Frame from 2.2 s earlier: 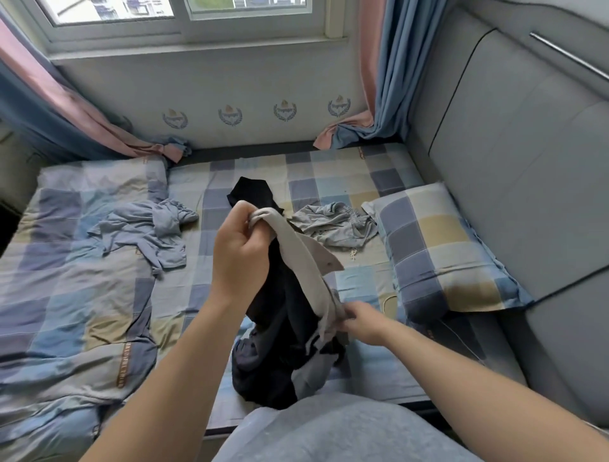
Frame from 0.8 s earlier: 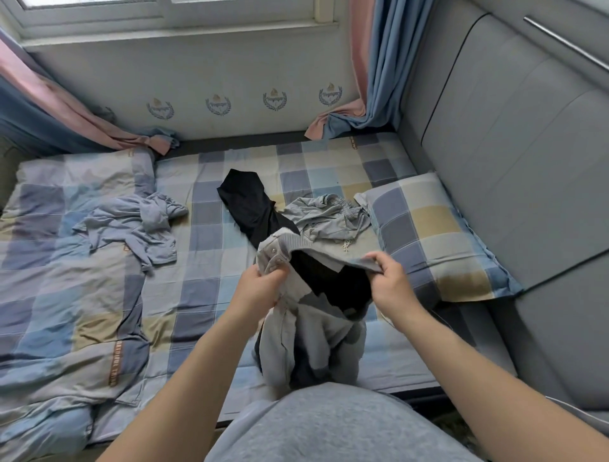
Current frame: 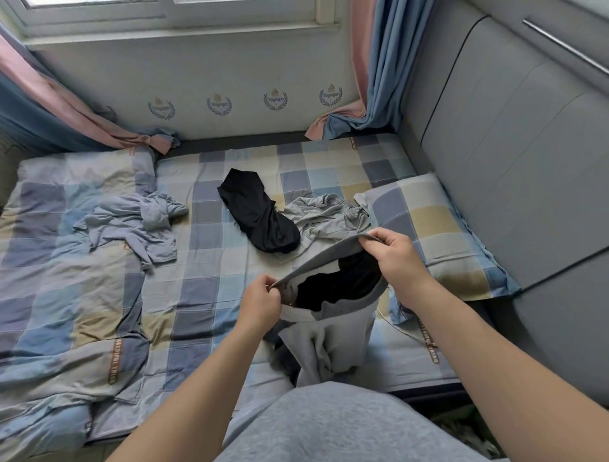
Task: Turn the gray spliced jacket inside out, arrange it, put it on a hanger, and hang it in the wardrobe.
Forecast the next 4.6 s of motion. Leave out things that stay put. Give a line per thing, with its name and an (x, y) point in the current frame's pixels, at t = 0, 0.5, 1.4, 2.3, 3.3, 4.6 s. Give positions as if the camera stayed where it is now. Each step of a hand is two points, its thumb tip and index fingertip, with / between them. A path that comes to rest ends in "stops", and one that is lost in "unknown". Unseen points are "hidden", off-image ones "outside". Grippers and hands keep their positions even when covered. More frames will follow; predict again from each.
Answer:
gray spliced jacket with black lining: (325, 312) (323, 322) (314, 286) (290, 224) (258, 332) hidden
left hand: (271, 294)/(282, 291) (327, 283)/(322, 266) (260, 220)/(259, 238) (200, 132)/(206, 122) (247, 218)/(265, 221) unknown
right hand: (358, 237)/(356, 251) (323, 259)/(325, 264) (386, 233)/(381, 233) (381, 87)/(374, 80) (369, 276)/(361, 258) unknown

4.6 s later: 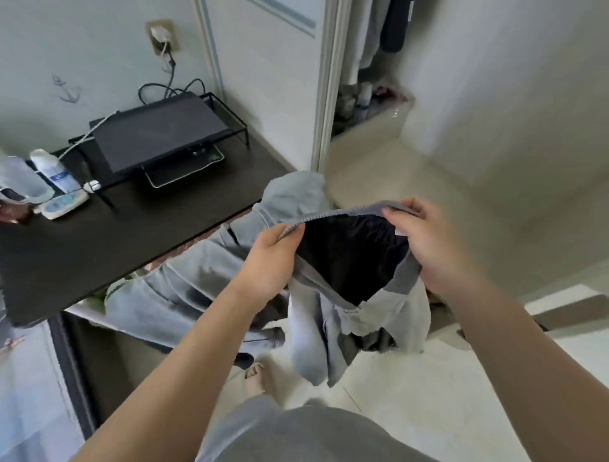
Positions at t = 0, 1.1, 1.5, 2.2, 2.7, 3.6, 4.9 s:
gray spliced jacket with black lining: (352, 291) outside outside outside outside outside (485, 319)
left hand: (302, 218)/(306, 247) outside unknown
right hand: (380, 206)/(383, 215) outside unknown

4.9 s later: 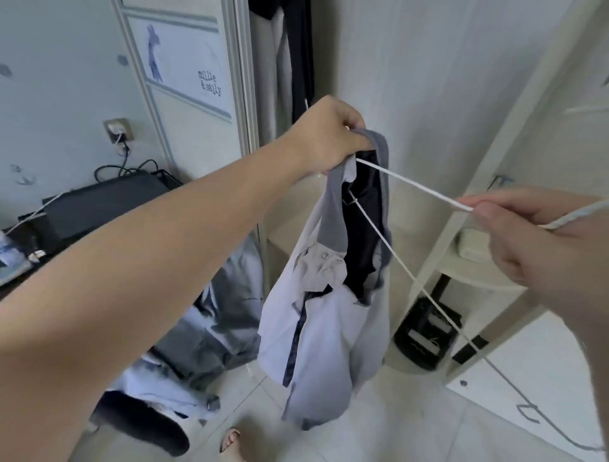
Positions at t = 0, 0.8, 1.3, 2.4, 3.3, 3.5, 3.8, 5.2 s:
gray spliced jacket with black lining: (328, 291) outside (255, 461) outside outside outside outside outside
white wire hanger: (495, 262) (349, 450) (325, 436) (347, 391) (277, 368) (277, 372) (267, 371) (293, 393)
left hand: (362, 146)/(347, 158) (285, 356)/(290, 367) (278, 362)/(292, 373) (323, 400)/(315, 403) (256, 387)/(247, 421) (255, 394)/(256, 421) (242, 390)/(242, 419) (254, 400)/(248, 413)
right hand: (488, 200)/(454, 198) (329, 406)/(329, 445) (311, 385)/(310, 420) (345, 355)/(355, 392) (295, 441)/(311, 436) (292, 449)/(302, 430) outside (288, 400)/(303, 393)

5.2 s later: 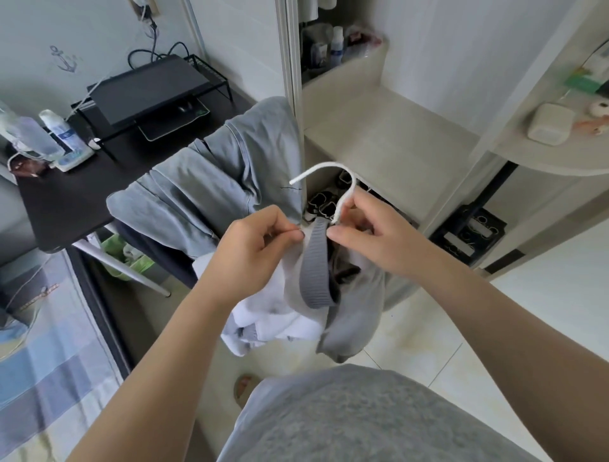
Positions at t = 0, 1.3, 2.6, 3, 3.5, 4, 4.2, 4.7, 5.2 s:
gray spliced jacket with black lining: (304, 291) (322, 285) (300, 280) (305, 265) (313, 260) (311, 263) (313, 265) (336, 266) (333, 269)
white wire hanger: (331, 227) (333, 226) (269, 195) (253, 181) (287, 196) (294, 182) (297, 183) (361, 163) (376, 172)
left hand: (295, 231)/(290, 240) (248, 203)/(252, 206) (226, 211)/(228, 220) (219, 207)/(211, 224) (240, 209)/(232, 224) (245, 199)/(251, 197) (248, 196)/(251, 189) (220, 209)/(210, 224) (221, 209)/(194, 218)
right hand: (326, 228)/(340, 227) (326, 221)/(343, 241) (392, 238)/(408, 248) (410, 200)/(406, 201) (425, 158)/(419, 165) (402, 190)/(394, 192) (386, 196)/(386, 216) (414, 176)/(420, 201) (423, 190)/(410, 207)

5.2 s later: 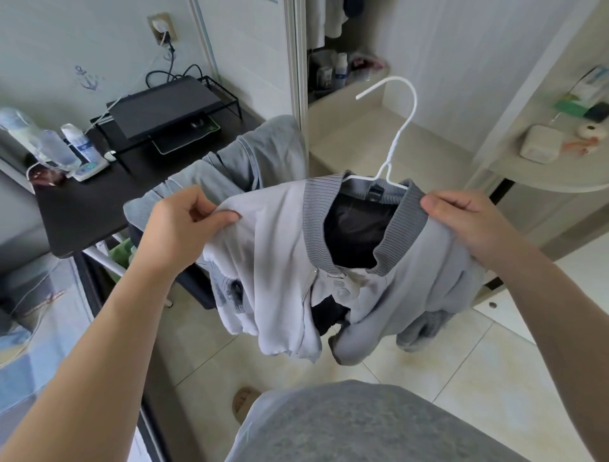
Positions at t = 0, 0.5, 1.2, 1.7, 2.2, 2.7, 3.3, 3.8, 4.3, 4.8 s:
gray spliced jacket with black lining: (338, 271) (333, 279) (339, 286) (367, 272) (378, 206) (371, 71) outside outside outside outside
white wire hanger: (379, 183) (373, 195) (340, 209) (380, 171) (394, 83) outside outside outside outside outside
left hand: (235, 215)/(211, 222) (212, 190)/(190, 204) (278, 219)/(278, 214) (337, 193)/(329, 173) (377, 221)/(369, 201) (379, 101)/(369, 73) outside outside outside outside
right hand: (421, 200)/(409, 215) (416, 207)/(416, 230) (382, 226)/(391, 249) (420, 218)/(431, 245) (404, 134)/(411, 155) outside outside outside outside outside

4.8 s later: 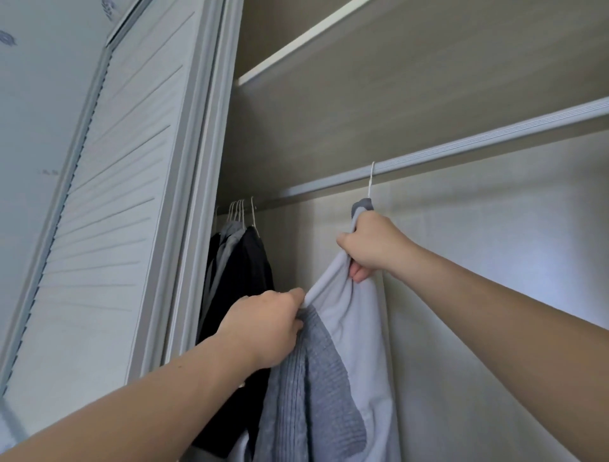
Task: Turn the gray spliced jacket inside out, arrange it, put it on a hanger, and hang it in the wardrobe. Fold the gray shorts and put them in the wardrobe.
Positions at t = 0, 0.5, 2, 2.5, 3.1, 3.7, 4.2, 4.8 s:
gray spliced jacket with black lining: (333, 348) (280, 350) (272, 367) hidden hidden hidden hidden hidden
white wire hanger: (369, 197) (288, 213) (275, 208) hidden hidden hidden hidden hidden
left hand: (301, 313)/(293, 312) (247, 316)/(240, 320) (121, 290)/(121, 225) unknown
right hand: (344, 238)/(353, 257) (292, 236)/(293, 252) (203, 240)/(218, 193) unknown

